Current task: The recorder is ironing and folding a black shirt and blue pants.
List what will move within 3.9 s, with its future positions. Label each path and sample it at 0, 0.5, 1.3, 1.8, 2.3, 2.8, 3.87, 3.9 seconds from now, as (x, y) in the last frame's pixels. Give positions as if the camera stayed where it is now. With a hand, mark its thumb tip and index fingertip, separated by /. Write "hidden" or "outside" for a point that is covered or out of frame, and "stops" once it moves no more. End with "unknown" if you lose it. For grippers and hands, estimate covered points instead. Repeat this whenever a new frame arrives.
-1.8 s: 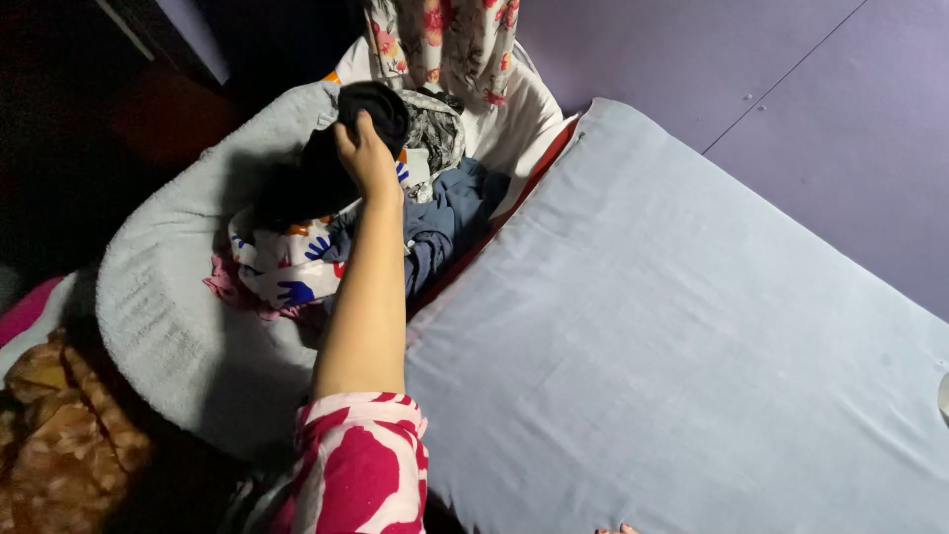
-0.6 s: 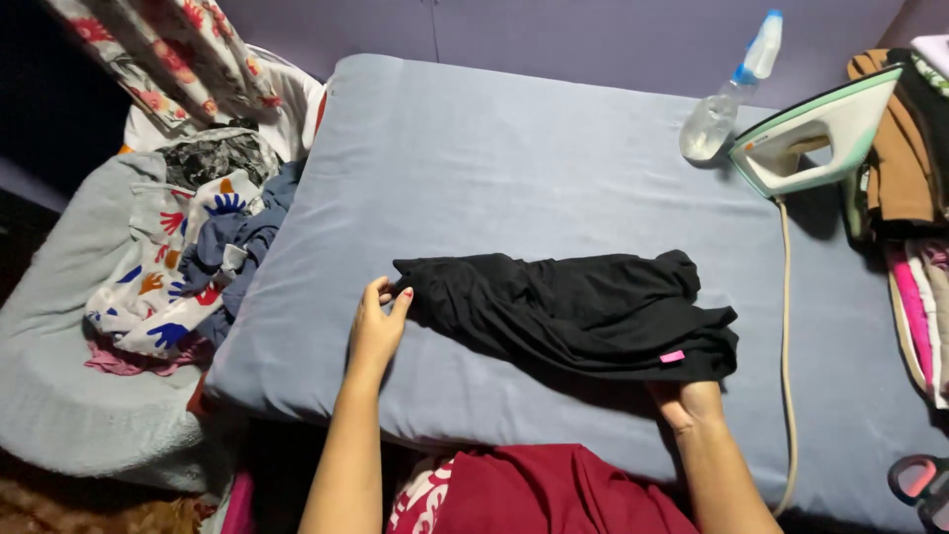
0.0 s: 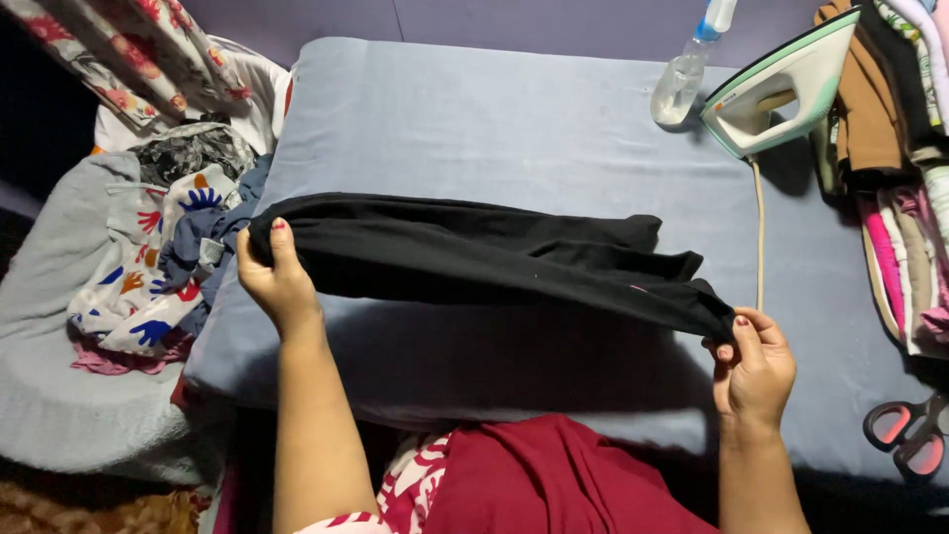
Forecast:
black long-sleeved shirt: (497, 260) (502, 309) (488, 227) (485, 228) (482, 237) (530, 294) (517, 253) (517, 230)
left hand: (292, 224)/(291, 228) (315, 311)/(292, 323) (316, 233)/(295, 225) (333, 278)/(314, 286) (333, 281)/(322, 286) (326, 299)/(321, 297) (328, 181)/(324, 171) (318, 145)/(316, 133)
right hand: (738, 320)/(735, 313) (650, 369)/(669, 355) (632, 171)/(633, 148) (686, 240)/(687, 242) (658, 290)/(669, 280) (737, 304)/(736, 305) (726, 132)/(715, 117) (745, 109)/(736, 95)

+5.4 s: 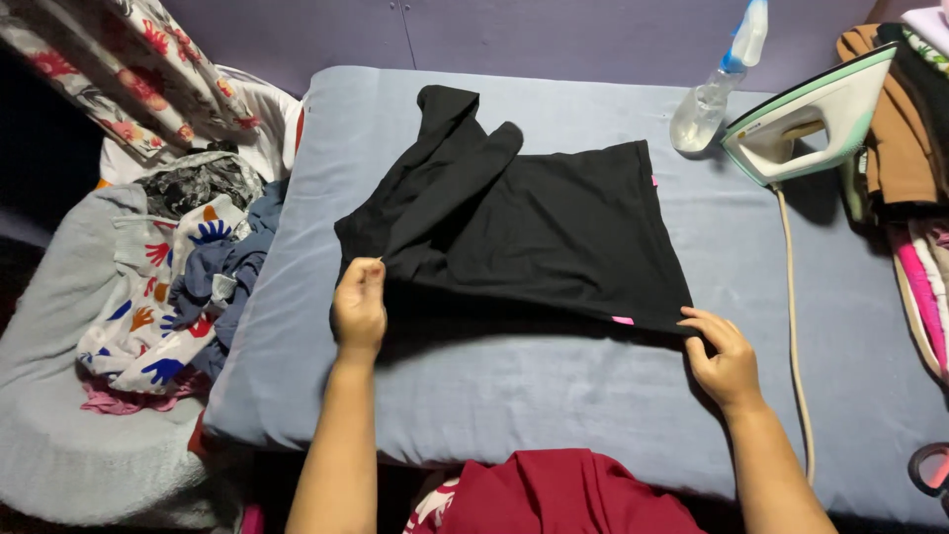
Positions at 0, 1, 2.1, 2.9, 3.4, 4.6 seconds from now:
black long-sleeved shirt: (526, 237) (515, 278) (506, 259) (498, 272) (502, 280) (498, 270)
left hand: (381, 270)/(386, 276) (376, 213)/(347, 212) (444, 403)/(445, 398) (326, 327)/(316, 337) (342, 366)/(312, 343) (446, 208)/(432, 203)
right hand: (691, 337)/(684, 323) (640, 182)/(656, 174) (676, 320)/(686, 319) (710, 340)/(708, 334) (707, 360)/(697, 352) (629, 184)/(635, 157)

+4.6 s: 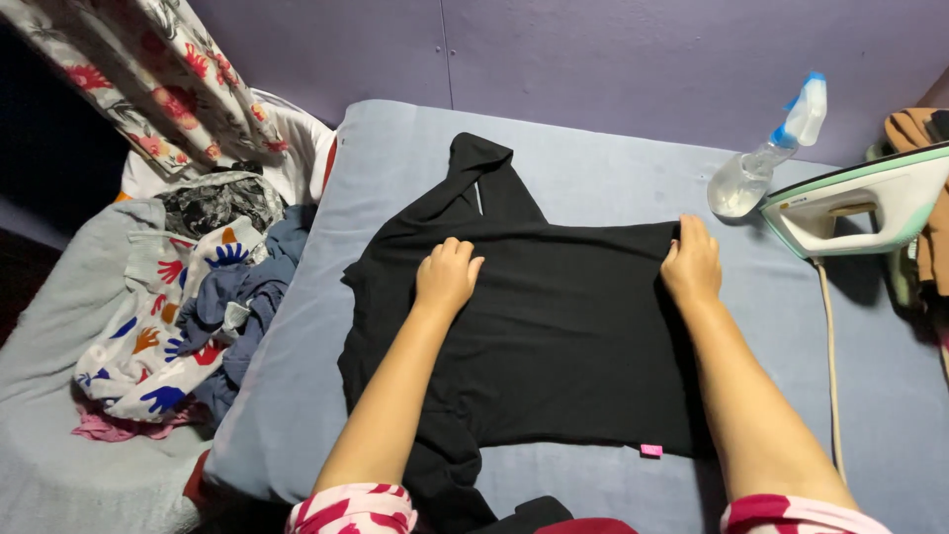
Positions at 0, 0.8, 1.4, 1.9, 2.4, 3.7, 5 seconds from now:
clear spray bottle with blue nozzle: (758, 165) (758, 165) (756, 170) (764, 264) (685, 481) (722, 150) (711, 151)
white and mint green iron: (856, 208) (856, 208) (856, 208) (856, 208) (856, 208) (856, 208) (677, 270)
left hand: (480, 260)/(465, 254) (529, 333)/(490, 280) (617, 518)/(624, 457) (371, 364)/(327, 354) (343, 350)/(316, 357) (340, 338)/(329, 345) (348, 282)/(338, 293)
right hand: (670, 247)/(678, 220) (642, 308)/(669, 274) (757, 148)/(810, 124) (769, 243)/(782, 189) (641, 443)/(641, 412) (735, 111)/(779, 82) (687, 251)/(699, 240)

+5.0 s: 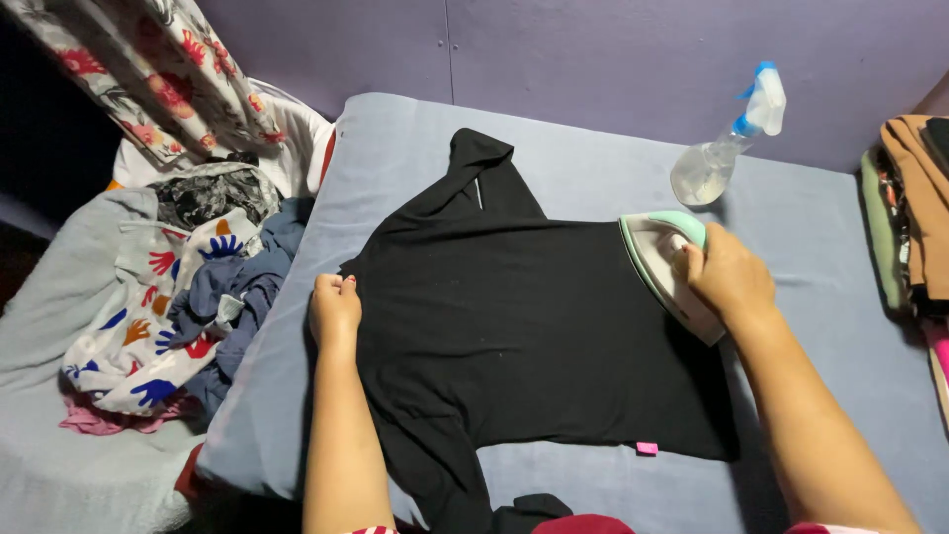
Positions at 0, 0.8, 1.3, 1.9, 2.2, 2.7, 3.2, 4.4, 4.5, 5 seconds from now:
black long-sleeved shirt: (526, 334) (510, 342) (511, 340) (521, 339) (511, 343) (508, 341) (505, 351) (516, 317) (516, 307) (515, 327)
white and mint green iron: (676, 270) (467, 257) (468, 273) (521, 267) (427, 253) (531, 327) (398, 292) (403, 363) (452, 363) (663, 422)
left hand: (350, 277)/(340, 288) (343, 274)/(335, 282) (337, 274)/(331, 284) (374, 204)/(367, 216) (368, 232)/(350, 241) (343, 262)/(332, 273) (336, 299)/(326, 307) (322, 323)/(316, 336) stops
right hand: (686, 251)/(699, 241) (473, 251)/(493, 234) (486, 262)/(506, 251) (538, 261)/(560, 253) (436, 248)/(461, 238) (548, 317)/(574, 309) (413, 279)/(435, 270) (406, 349)/(440, 339) (460, 349)/(494, 342) (685, 413)/(707, 393)

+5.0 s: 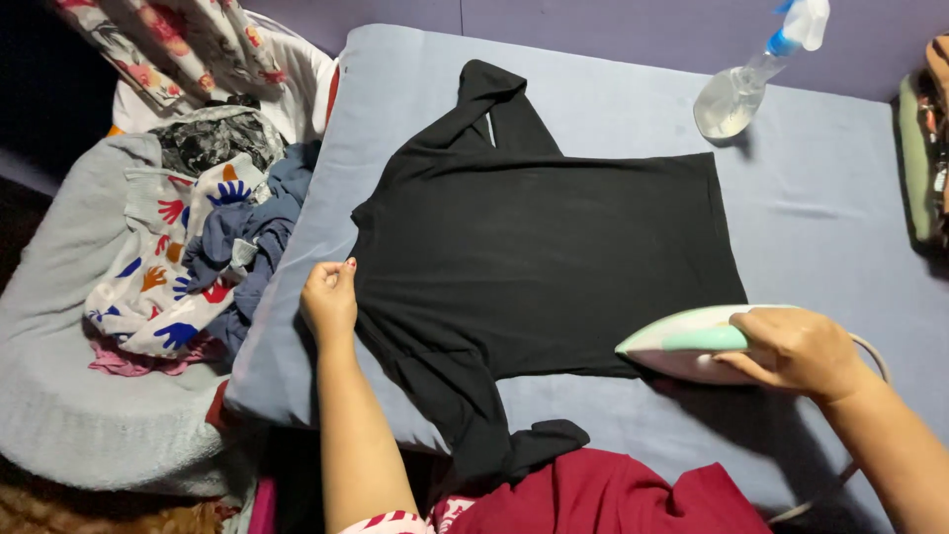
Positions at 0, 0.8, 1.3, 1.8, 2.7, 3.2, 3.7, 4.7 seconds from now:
white and mint green iron: (704, 346) (475, 282) (538, 312) (716, 307) (532, 216) (662, 176) (729, 189) (831, 359)
left hand: (352, 261)/(344, 273) (373, 338)/(363, 351) (364, 338)/(355, 335) (384, 251)/(348, 244) (361, 190)/(354, 205) (427, 200)/(402, 191) (499, 209)/(474, 170) (643, 386)/(643, 349)
right hand: (718, 344)/(743, 325) (457, 279)/(489, 260) (528, 307)/(565, 296) (726, 281)/(770, 284) (524, 209)/(555, 193) (650, 155)/(690, 156) (731, 159)/(775, 167) (846, 348)/(885, 353)

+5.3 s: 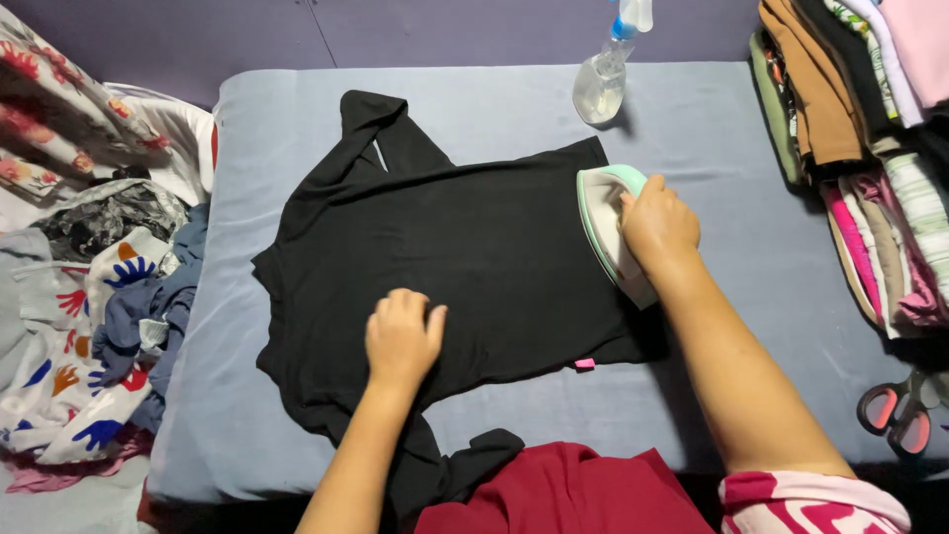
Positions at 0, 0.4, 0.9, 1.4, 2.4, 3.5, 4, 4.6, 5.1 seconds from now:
white and mint green iron: (618, 227) (628, 273) (682, 327) (664, 244) (686, 328) (609, 207) (622, 179) (751, 174) (730, 212)
left hand: (439, 315)/(416, 309) (294, 332)/(268, 345) (290, 313)/(275, 319) (552, 378)/(560, 346) (529, 374)/(530, 364) (451, 246)/(418, 210) (434, 240)/(397, 203) (397, 360)/(347, 326) (428, 476)/(378, 457)
right hand: (625, 200)/(656, 200) (636, 245)/(668, 244) (684, 319)/(714, 306) (687, 231)/(712, 225) (686, 318)/(719, 303) (605, 179)/(640, 181) (625, 148)/(661, 151) (783, 207)/(805, 196) (668, 320)/(678, 299)

